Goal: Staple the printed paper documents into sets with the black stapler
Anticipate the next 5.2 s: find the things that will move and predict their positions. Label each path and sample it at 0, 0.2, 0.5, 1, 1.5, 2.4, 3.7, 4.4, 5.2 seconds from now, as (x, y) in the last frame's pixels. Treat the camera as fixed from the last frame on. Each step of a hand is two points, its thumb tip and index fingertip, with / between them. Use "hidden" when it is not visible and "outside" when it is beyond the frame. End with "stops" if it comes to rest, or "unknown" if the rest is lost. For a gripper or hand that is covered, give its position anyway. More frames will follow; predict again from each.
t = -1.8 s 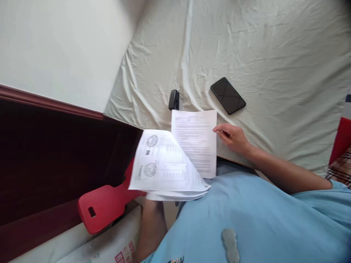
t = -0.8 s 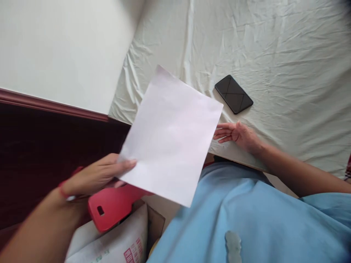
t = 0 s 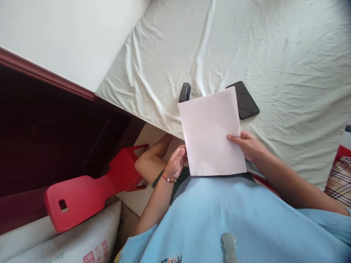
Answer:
stack of white printed papers: (213, 134) (207, 139) (213, 140) (213, 146) (212, 148) (208, 135) (213, 148) (213, 146) (212, 139)
left hand: (186, 148)/(192, 148) (189, 139)/(193, 135) (198, 140)/(199, 138) (199, 146)/(201, 145) (192, 140)/(196, 142) (187, 142)/(192, 145) (192, 157)/(197, 155) (202, 164)/(204, 164) (205, 164)/(207, 165)
right hand: (226, 137)/(223, 138) (223, 141)/(218, 143) (236, 123)/(237, 113) (201, 108)/(200, 109) (190, 111)/(195, 116) (190, 99)/(191, 101) (210, 111)/(210, 112) (226, 125)/(229, 118) (231, 123)/(232, 125)

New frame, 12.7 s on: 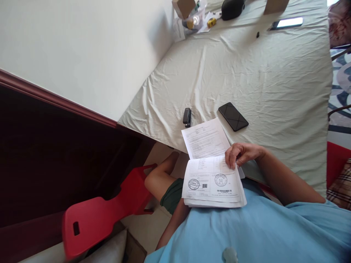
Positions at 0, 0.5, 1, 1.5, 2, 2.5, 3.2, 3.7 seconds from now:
stack of white printed papers: (211, 164) (211, 163) (211, 154) (212, 150) stops

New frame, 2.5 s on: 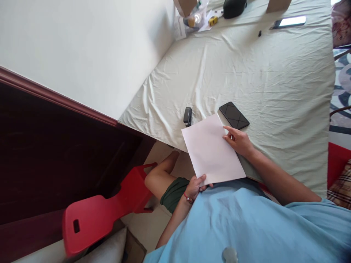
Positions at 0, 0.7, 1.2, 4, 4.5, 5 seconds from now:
right hand: (224, 136)/(222, 129) (224, 136)/(222, 129) (224, 136)/(223, 128) (228, 156)/(223, 157) (226, 135)/(225, 135) (225, 138)/(222, 139)

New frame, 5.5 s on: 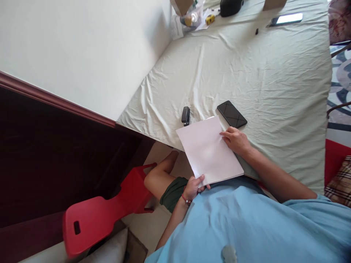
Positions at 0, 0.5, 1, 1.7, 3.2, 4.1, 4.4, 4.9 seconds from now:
stack of white printed papers: (210, 152) (210, 153) (214, 153) (215, 153) (216, 154) (209, 159) stops
left hand: (205, 174)/(207, 180) (193, 164)/(196, 165) (197, 158)/(201, 161) (195, 155)/(202, 160) (199, 157)/(207, 157) (193, 159)/(200, 162) (190, 160)/(200, 163) (184, 156)/(192, 159)
right hand: (224, 137)/(219, 135) (220, 139)/(216, 137) (216, 135)/(213, 133) (189, 132)/(187, 133) (190, 133)/(190, 135) (195, 126)/(200, 129) (195, 128)/(197, 131) (192, 129)/(193, 131)

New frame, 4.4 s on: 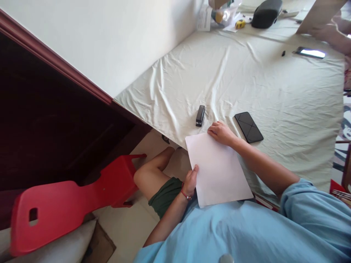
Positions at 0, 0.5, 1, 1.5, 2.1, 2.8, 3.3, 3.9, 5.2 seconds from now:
left hand: (198, 165)/(204, 169) (193, 159)/(197, 162) (194, 161)/(198, 165) (198, 161)/(205, 164) (198, 158)/(204, 163) (200, 163)/(205, 173) (196, 159)/(199, 160) (197, 155)/(203, 161) (199, 158)/(205, 162)
right hand: (208, 131)/(208, 134) (205, 132)/(204, 134) (208, 132)/(207, 133) (209, 132)/(206, 133) (201, 133)/(202, 136) (199, 133)/(201, 139) (197, 135)/(199, 139) (197, 135)/(195, 137) (197, 137)/(196, 140)

